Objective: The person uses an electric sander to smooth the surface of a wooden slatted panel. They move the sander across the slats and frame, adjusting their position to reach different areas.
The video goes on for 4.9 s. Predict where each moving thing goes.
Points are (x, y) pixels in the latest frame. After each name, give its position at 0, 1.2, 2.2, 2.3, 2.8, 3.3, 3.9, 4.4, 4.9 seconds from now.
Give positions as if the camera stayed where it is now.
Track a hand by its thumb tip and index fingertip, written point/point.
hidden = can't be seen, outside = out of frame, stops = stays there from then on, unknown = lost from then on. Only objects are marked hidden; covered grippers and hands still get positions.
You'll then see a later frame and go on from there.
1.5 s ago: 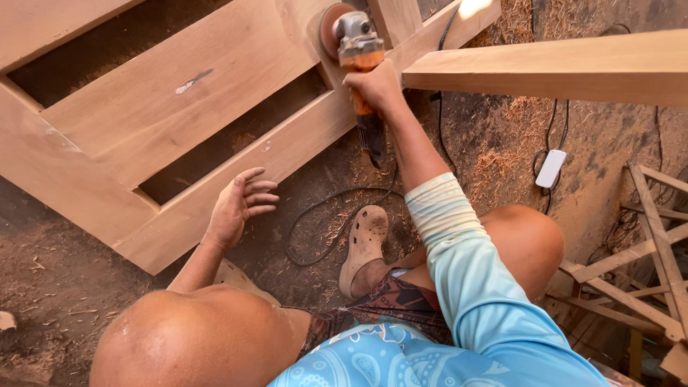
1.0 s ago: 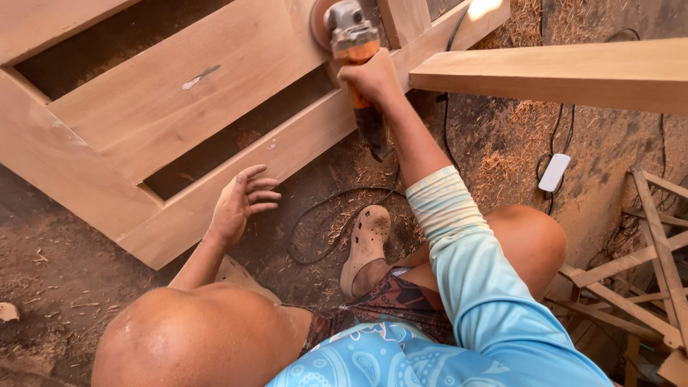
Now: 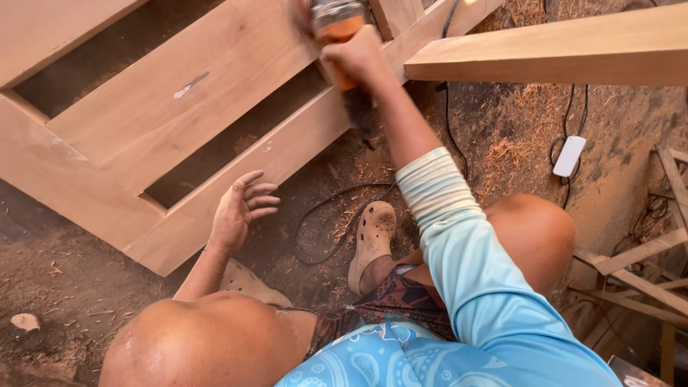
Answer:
orange corded electric disc sander: (344, 48) (315, 19) (151, 226) (121, 176) (96, 177) (158, 236) (156, 207) (166, 201) (148, 183)
left hand: (235, 182)/(260, 173) (231, 184)/(257, 175) (249, 261)/(260, 247) (241, 274)/(251, 255) (222, 302)/(226, 278) (233, 295)/(236, 273) (236, 296)/(238, 274) (240, 300)/(241, 278) (241, 287)/(244, 266)
right hand: (328, 55)/(336, 46) (295, 24)/(308, 16) (167, 238)/(156, 212) (145, 194)/(149, 175) (119, 194)/(112, 174) (184, 242)/(165, 225) (175, 219)/(167, 202) (189, 215)/(177, 195) (164, 195)/(158, 176)

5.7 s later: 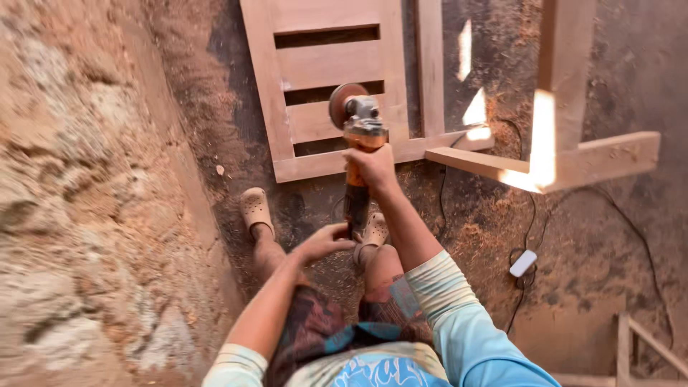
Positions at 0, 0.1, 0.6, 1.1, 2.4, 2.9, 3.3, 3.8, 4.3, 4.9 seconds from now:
orange corded electric disc sander: (362, 148) (373, 137) (422, 205) (399, 190) (379, 125) (378, 76) (390, 141) (392, 110) (386, 68) (379, 13)
left hand: (354, 243)/(358, 230) (346, 252)/(343, 248) (263, 208)/(259, 204) (281, 189)/(276, 182) (336, 20)/outside stops
right hand: (347, 151)/(351, 147) (357, 139)/(361, 130) (405, 203)/(411, 192) (391, 180)/(391, 180) (378, 116)/(381, 119) (375, 68)/(380, 82) (390, 132)/(392, 136) (393, 101)/(395, 105) (385, 58)/(386, 66) (376, 6)/(381, 20)

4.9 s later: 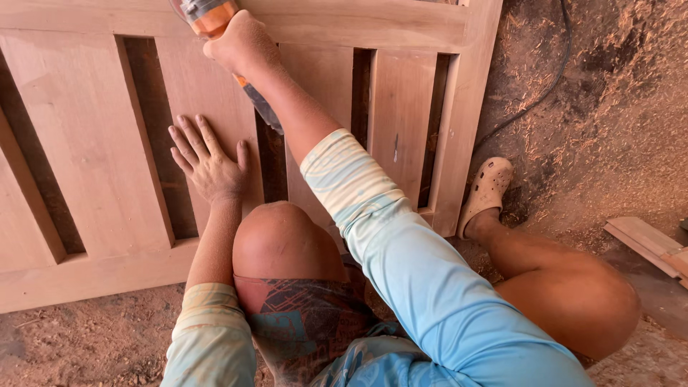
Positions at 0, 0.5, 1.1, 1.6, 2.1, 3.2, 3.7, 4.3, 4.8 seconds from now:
orange corded electric disc sander: (224, 41) (344, 43) (363, 76) (302, 81) (352, 87) (373, 93) (309, 80) (401, 88) (415, 84)
right hand: (212, 50)/(235, 34) (328, 47)/(338, 43) (345, 77)/(351, 73) (284, 82)/(302, 76) (335, 90)/(345, 85) (356, 90)/(361, 85) (290, 81)/(308, 72) (386, 89)/(390, 81) (400, 82)/(404, 77)

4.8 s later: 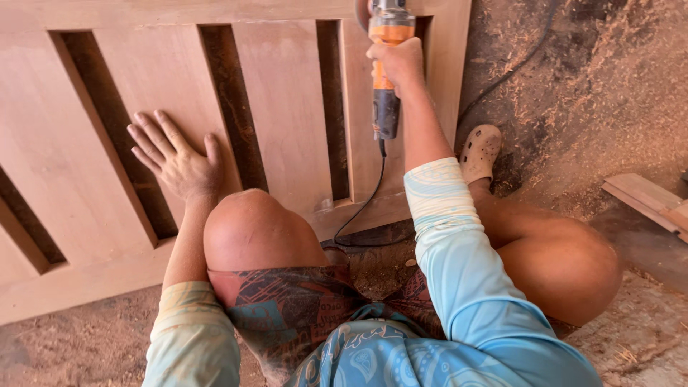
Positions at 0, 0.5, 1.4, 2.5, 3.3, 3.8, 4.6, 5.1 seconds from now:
orange corded electric disc sander: (388, 54) (278, 57) (387, 61) (285, 60) (259, 30) (238, 73) (189, 66) (217, 62)
left hand: (208, 134)/(151, 110) (208, 133)/(153, 110) (210, 134)/(153, 109) (210, 135)/(154, 110) (203, 140)/(151, 117) (176, 153)/(125, 134) (56, 188)/(1, 194) (50, 189)/outside
right hand: (371, 53)/(376, 47) (260, 64)/(275, 53) (369, 64)/(374, 58) (269, 66)/(284, 56) (237, 32)/(244, 24) (215, 80)/(219, 67) (170, 78)/(182, 64) (195, 71)/(204, 63)

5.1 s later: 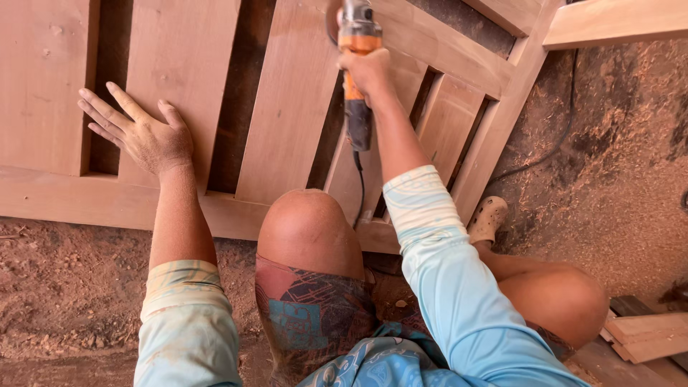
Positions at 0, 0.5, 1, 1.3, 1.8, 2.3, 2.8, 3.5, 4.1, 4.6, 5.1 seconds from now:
orange corded electric disc sander: (359, 61) (361, 59) (321, 55) (368, 70) (350, 54) (293, 43) (370, 51) (296, 11) (438, 75) (268, 3) (429, 56)
right hand: (341, 60)/(346, 58) (343, 57)/(348, 55) (305, 57)/(321, 51) (350, 67)/(355, 64) (334, 54)/(340, 53) (273, 45)/(287, 37) (352, 51)/(360, 45) (284, 3)/outside (427, 61)/(431, 62) outside (420, 49)/(425, 45)

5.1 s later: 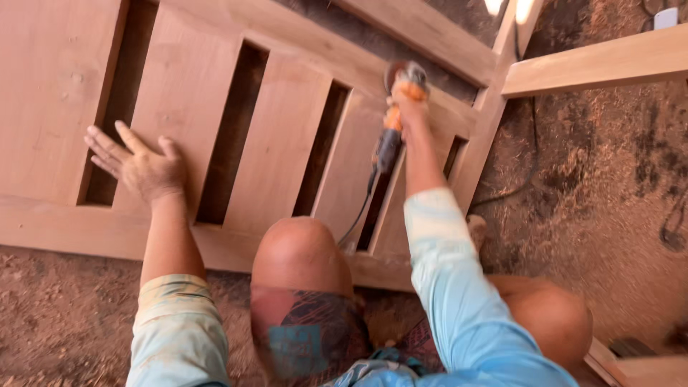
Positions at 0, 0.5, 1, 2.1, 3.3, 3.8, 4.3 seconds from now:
orange corded electric disc sander: (401, 105) (471, 156) (591, 217) hidden outside outside outside
left hand: (159, 138)/(115, 125) (330, 178)/(300, 159) (670, 325)/(615, 305) unknown
right hand: (392, 100)/(397, 96) (461, 151)/(456, 150) (562, 230)/(552, 221) unknown

